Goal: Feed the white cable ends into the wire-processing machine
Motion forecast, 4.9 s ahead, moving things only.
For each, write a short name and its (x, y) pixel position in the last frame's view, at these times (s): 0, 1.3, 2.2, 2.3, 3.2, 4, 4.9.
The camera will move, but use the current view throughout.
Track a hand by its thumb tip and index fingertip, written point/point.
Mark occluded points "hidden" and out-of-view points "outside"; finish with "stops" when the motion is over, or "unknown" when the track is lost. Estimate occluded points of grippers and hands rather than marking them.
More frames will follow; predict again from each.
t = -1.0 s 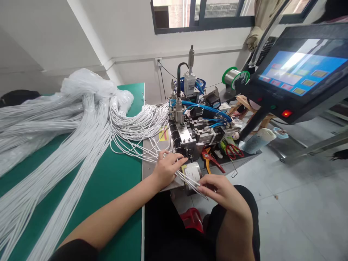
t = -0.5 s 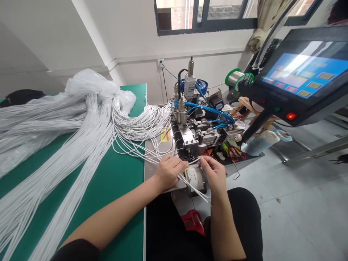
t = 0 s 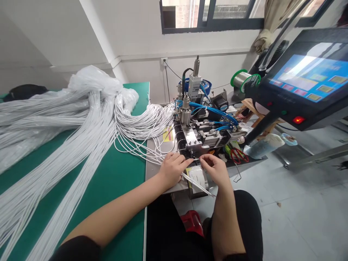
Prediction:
single white cable: (196, 160) (188, 157) hidden hidden hidden hidden hidden
right hand: (200, 159)/(200, 160) (209, 166)/(208, 170) (201, 161)/(200, 164) (200, 162)/(199, 165) (199, 157)/(200, 162) (198, 157)/(200, 162) (205, 207)/(208, 204)

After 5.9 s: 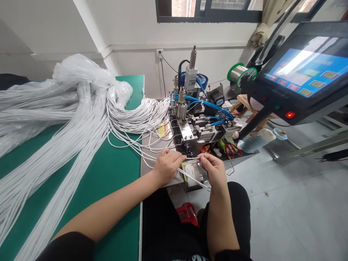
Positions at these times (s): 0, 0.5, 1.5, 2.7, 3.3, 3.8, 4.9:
left hand: (182, 160)/(186, 158) (175, 161)/(188, 154) (175, 162)/(185, 154) (182, 161)/(183, 160) (176, 162)/(186, 155) (177, 160)/(191, 152) (181, 165)/(190, 161)
right hand: (200, 156)/(197, 156) (195, 151)/(196, 155) (207, 165)/(205, 171) (202, 155)/(198, 154) (195, 152)/(196, 155) (194, 150)/(197, 156) (203, 181)/(204, 185)

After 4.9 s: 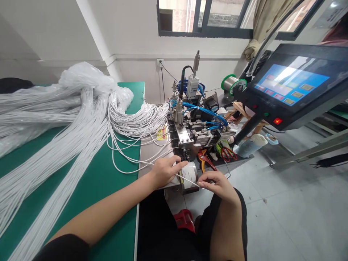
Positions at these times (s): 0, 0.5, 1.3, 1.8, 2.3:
small bunch of white cables: (171, 172) (176, 172) (173, 159) stops
left hand: (178, 167)/(186, 163) (186, 176)/(189, 168) (175, 161)/(184, 158) stops
right hand: (199, 182)/(200, 186) (201, 170)/(200, 171) (192, 156)/(192, 157) (191, 153)/(193, 159) (193, 156)/(194, 161)

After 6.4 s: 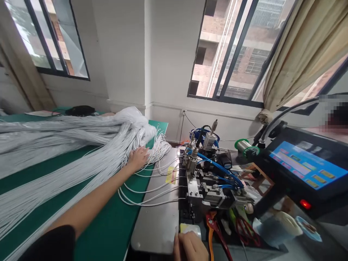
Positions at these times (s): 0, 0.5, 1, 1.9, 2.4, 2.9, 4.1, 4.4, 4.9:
thick bundle of white cables: (92, 187) (68, 210) (68, 211) (55, 222) outside outside (152, 210) (150, 206) (149, 205)
left hand: (148, 156)/(148, 150) (75, 212)/(71, 200) (73, 211)/(75, 200) (67, 220)/(52, 220) outside outside (173, 223)/(178, 217) (171, 219)/(179, 215) (172, 216)/(176, 217)

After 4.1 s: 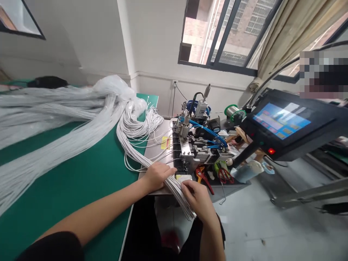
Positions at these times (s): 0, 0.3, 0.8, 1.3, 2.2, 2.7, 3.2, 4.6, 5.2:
single white cable: hidden hidden hidden hidden hidden hidden (183, 178) (182, 169) (182, 169)
left hand: (171, 174)/(175, 170) (169, 172)/(176, 168) (170, 169)/(173, 170) (172, 169)/(172, 171) (171, 167)/(174, 169) (167, 172)/(172, 170) stops
right hand: (183, 185)/(180, 190) (186, 177)/(186, 183) (188, 167)/(189, 171) (188, 165)/(187, 165) (188, 167)/(190, 173) (188, 167)/(191, 174) (193, 180)/(193, 182) (189, 168)/(190, 173) (189, 167)/(191, 173)

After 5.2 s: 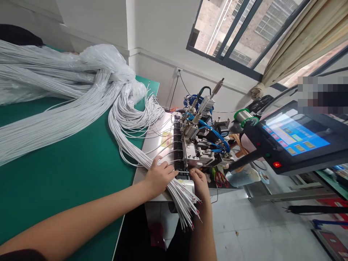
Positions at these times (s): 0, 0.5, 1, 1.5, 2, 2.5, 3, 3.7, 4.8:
single white cable: hidden hidden (190, 195) (192, 186) (189, 186) (188, 175) (182, 171) (180, 166) hidden
left hand: (169, 174)/(178, 172) (166, 175)/(176, 172) (165, 176)/(176, 174) (170, 176)/(178, 179) (171, 179)/(173, 182) (172, 179)/(182, 175) (169, 176)/(177, 172) (167, 177)/(176, 172) (171, 179)/(179, 179)
right hand: (191, 171)/(192, 177) (195, 178)/(194, 185) (200, 201)/(200, 206) (204, 189)/(202, 195) (202, 186)/(200, 190) (198, 174)/(196, 179) (191, 171)/(193, 179) (195, 177)/(195, 185) (200, 190)/(199, 195)

